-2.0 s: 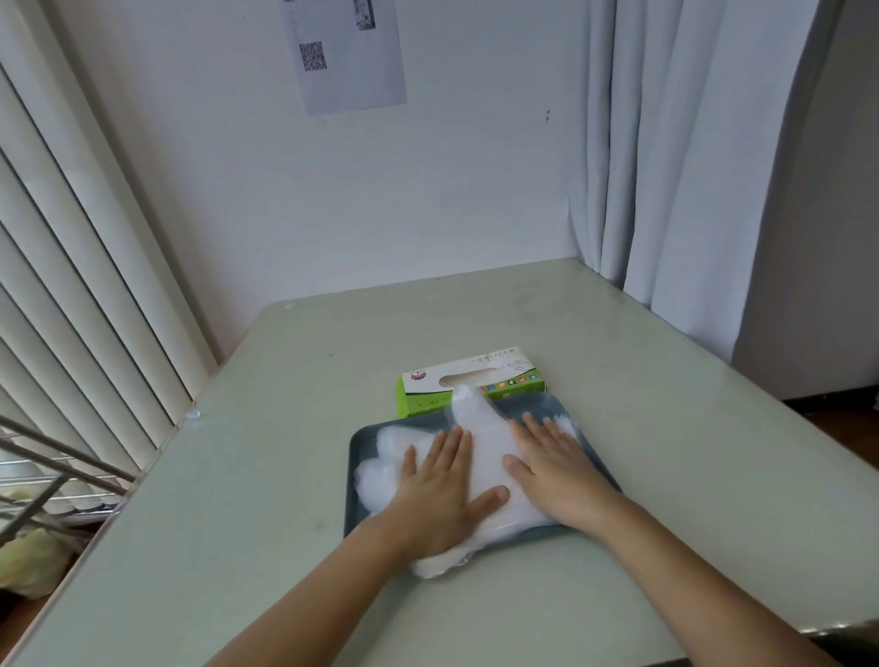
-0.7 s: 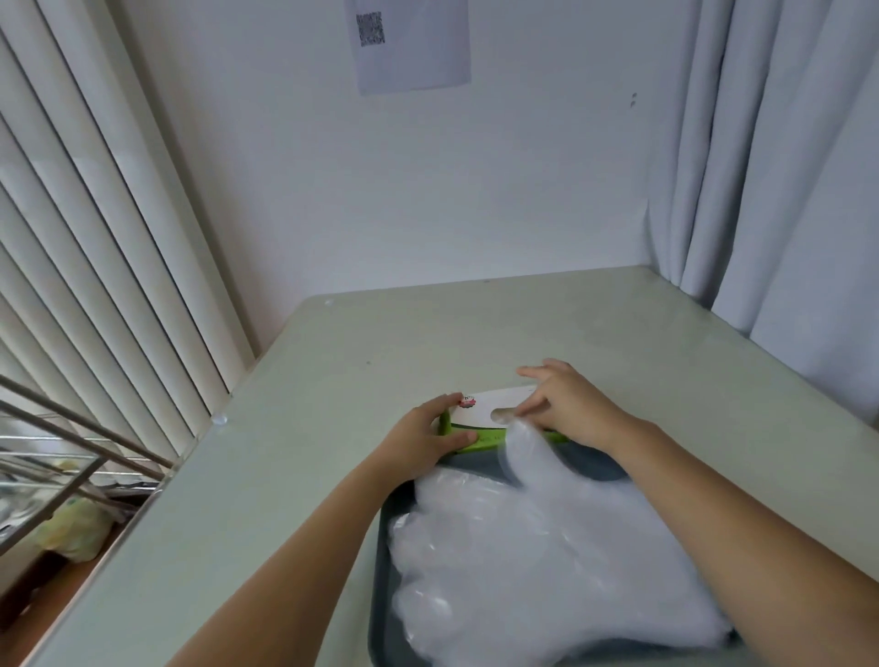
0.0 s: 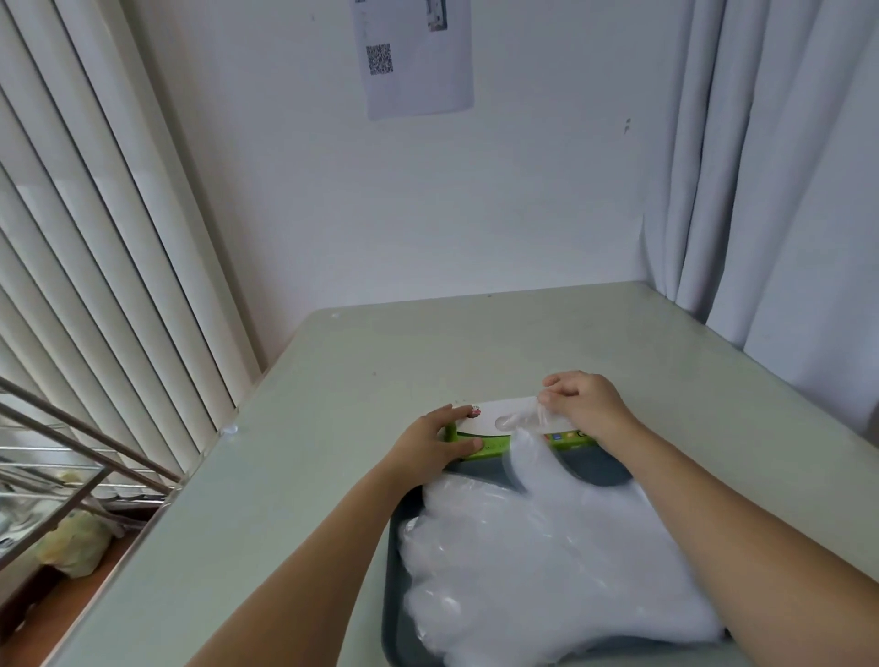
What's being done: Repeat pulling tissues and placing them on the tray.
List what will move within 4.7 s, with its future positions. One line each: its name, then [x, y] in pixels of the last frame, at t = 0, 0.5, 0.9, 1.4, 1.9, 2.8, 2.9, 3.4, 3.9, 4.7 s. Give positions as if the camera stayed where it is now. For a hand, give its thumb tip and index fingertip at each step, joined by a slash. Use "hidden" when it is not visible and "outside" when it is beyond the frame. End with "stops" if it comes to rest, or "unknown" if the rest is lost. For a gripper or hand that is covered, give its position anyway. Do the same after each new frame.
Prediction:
clear plastic glove: [529, 417] [568, 363] [642, 366] [637, 478] [572, 562] [537, 558] [545, 570] [536, 549] [580, 548] [545, 553]
left hand: [480, 443]/[481, 409] [480, 442]/[479, 412] [512, 360]/[523, 363] [635, 402]/[630, 416] [548, 424]/[554, 439] [499, 403]/[501, 474] [524, 461]/[507, 503] [446, 503]/[453, 479] [579, 540]/[560, 475] [566, 563]/[551, 488]
right hand: [542, 398]/[539, 395] [600, 348]/[590, 348] [672, 306]/[648, 303] [650, 388]/[609, 384] [653, 335]/[570, 376] [605, 461]/[620, 483] [612, 484]/[626, 505] [635, 511]/[644, 522] [632, 512]/[643, 526] [544, 524]/[533, 482]

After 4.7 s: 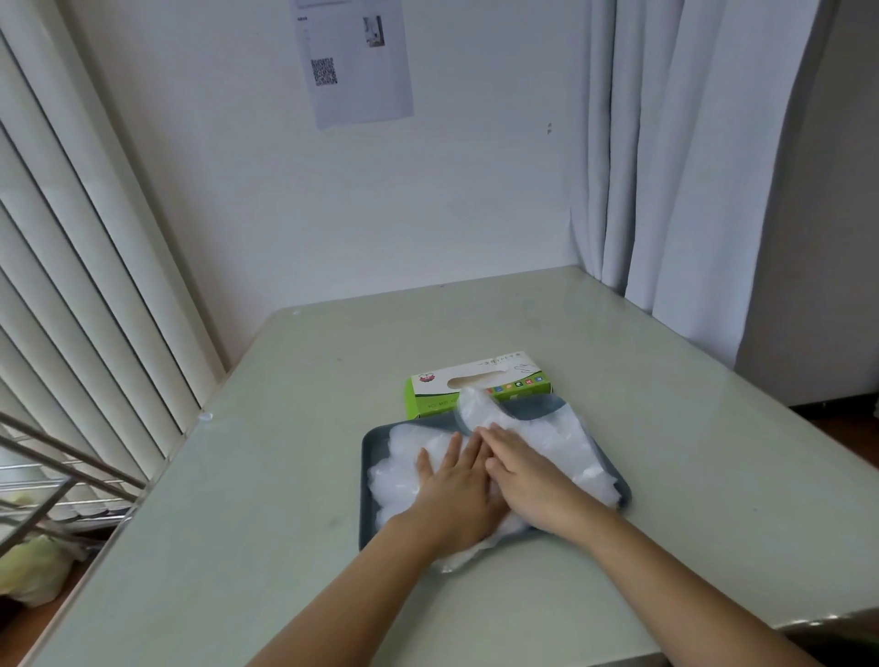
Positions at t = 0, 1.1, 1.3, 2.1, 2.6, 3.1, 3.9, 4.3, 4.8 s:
clear plastic glove: hidden hidden hidden [478, 379] [486, 348] [486, 357] [474, 348] [480, 352] [513, 331]
left hand: [505, 481]/[493, 429] [438, 391]/[433, 368] [442, 401]/[435, 368] [440, 406]/[433, 373] [440, 405]/[433, 375] [442, 404]/[438, 377] [444, 353]/[440, 351] [475, 336]/[470, 346] [429, 356]/[422, 327]
right hand: [486, 452]/[477, 425] [492, 364]/[470, 373] [454, 382]/[455, 387] [474, 365]/[472, 364] [521, 329]/[515, 330] [470, 341]/[487, 338] [488, 327]/[501, 344] [486, 333]/[483, 331] [537, 320]/[526, 322]

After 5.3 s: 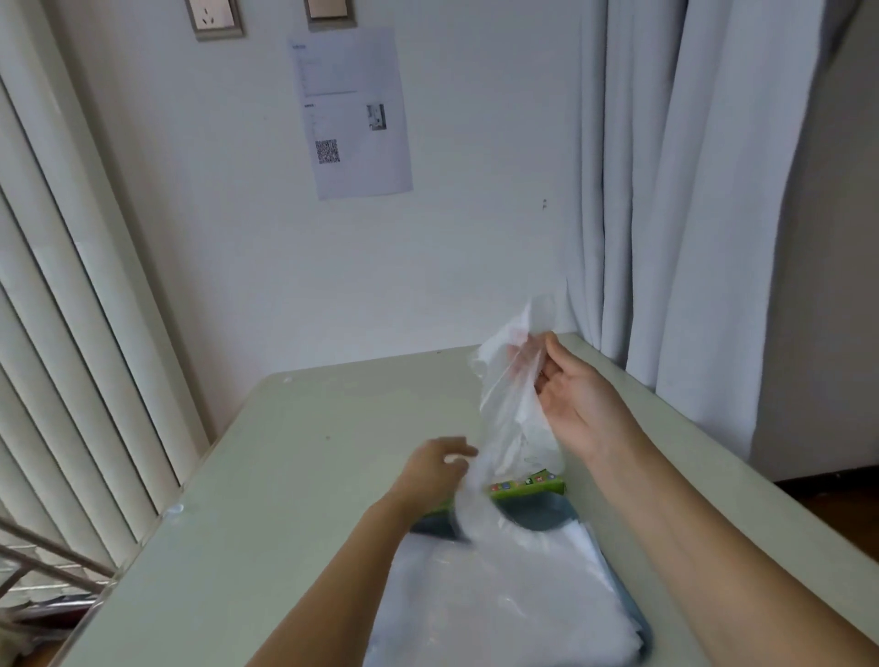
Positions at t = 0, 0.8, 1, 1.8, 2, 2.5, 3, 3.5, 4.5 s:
clear plastic glove: [512, 406] [459, 488] [389, 480] [467, 520] [495, 529] [452, 458] [488, 596] [497, 607] [494, 609]
left hand: [461, 457]/[479, 454] [408, 408]/[408, 429] [361, 383]/[349, 411] [388, 459]/[426, 479] [436, 498]/[443, 473] [385, 449]/[352, 361] [430, 597]/[467, 536] [458, 617]/[477, 573] [462, 666]/outside
right hand: [544, 334]/[528, 335] [536, 384]/[525, 393] [471, 341]/[448, 411] [504, 442]/[454, 409] [532, 439]/[483, 420] [512, 429]/[512, 429] [615, 604]/[560, 588] [591, 586]/[552, 588] [580, 627]/[550, 606]

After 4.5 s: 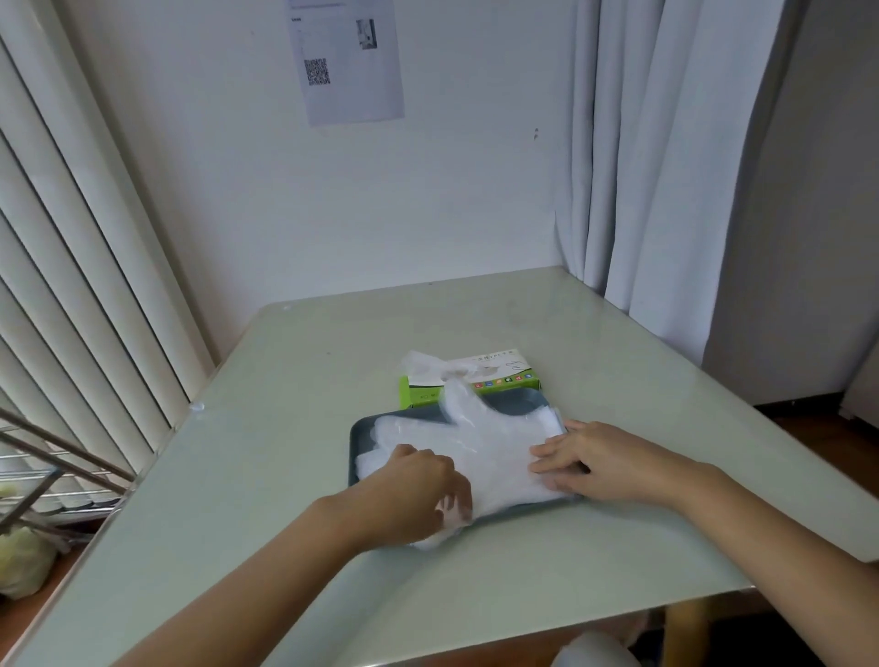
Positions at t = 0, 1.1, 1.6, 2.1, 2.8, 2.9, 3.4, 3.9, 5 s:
clear plastic glove: [437, 367] [437, 367] [437, 367] [414, 350] [444, 315] [447, 309] [437, 366] [439, 384] [468, 471]
left hand: [448, 496]/[473, 503] [435, 507]/[413, 438] [411, 392]/[426, 384] [394, 396]/[423, 387] [442, 298]/[445, 322] [437, 303]/[438, 318] [443, 337]/[434, 337] [401, 344]/[378, 356] [440, 425]/[434, 417]
right hand: [542, 477]/[520, 465] [483, 489]/[480, 424] [437, 370]/[434, 365] [421, 346]/[434, 360] [448, 263]/[442, 253] [466, 284]/[455, 254] [452, 333]/[449, 315] [493, 313]/[483, 328] [538, 427]/[546, 428]

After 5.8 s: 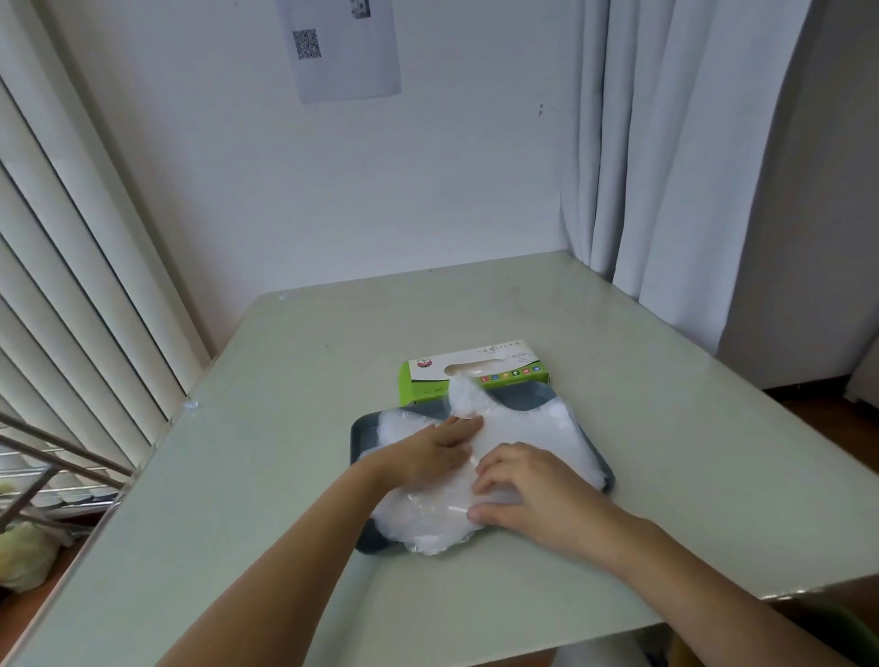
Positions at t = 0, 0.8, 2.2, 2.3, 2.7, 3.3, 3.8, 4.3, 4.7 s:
clear plastic glove: hidden hidden hidden hidden hidden [482, 342] [473, 333] [466, 335] [464, 338]
left hand: [464, 442]/[478, 420] [455, 452]/[474, 416] [427, 370]/[425, 349] [429, 379]/[427, 356] [439, 392]/[427, 357] [440, 392]/[426, 353] [447, 354]/[441, 346] [437, 301]/[459, 330] [458, 332]/[421, 350]
right hand: [465, 510]/[469, 493] [468, 503]/[477, 503] [500, 366]/[486, 364] [496, 356]/[475, 362] [454, 375]/[455, 378] [504, 325]/[498, 320] [497, 319]/[488, 315] [496, 318]/[493, 315] [516, 315]/[512, 315]

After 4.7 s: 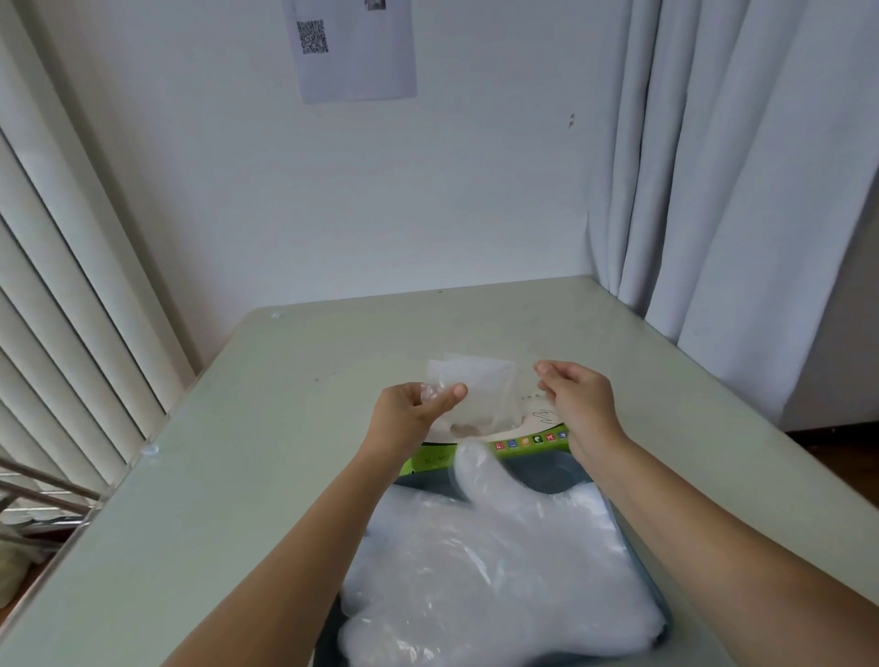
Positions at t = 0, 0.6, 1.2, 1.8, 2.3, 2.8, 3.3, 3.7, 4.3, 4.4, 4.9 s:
clear plastic glove: [475, 392] [510, 385] [552, 376] [545, 620] outside [488, 605] [510, 604] [483, 632] stops
left hand: [469, 389]/[423, 410] [409, 368]/[399, 406] [344, 325]/[352, 351] [434, 419]/[450, 449] [474, 440]/[452, 464] [472, 472]/[464, 428] [524, 556]/[515, 483] [527, 577]/[507, 496] [484, 544]/[499, 495] [494, 554]/[504, 497] [493, 574]/[473, 495]
right hand: [539, 366]/[534, 365] [531, 353]/[546, 373] [547, 271]/[535, 281] [549, 404]/[535, 377] [548, 501]/[559, 523] [564, 549]/[570, 559] [561, 543]/[569, 555] [572, 488]/[555, 467] outside/[487, 638] outside [498, 564]/[498, 504]

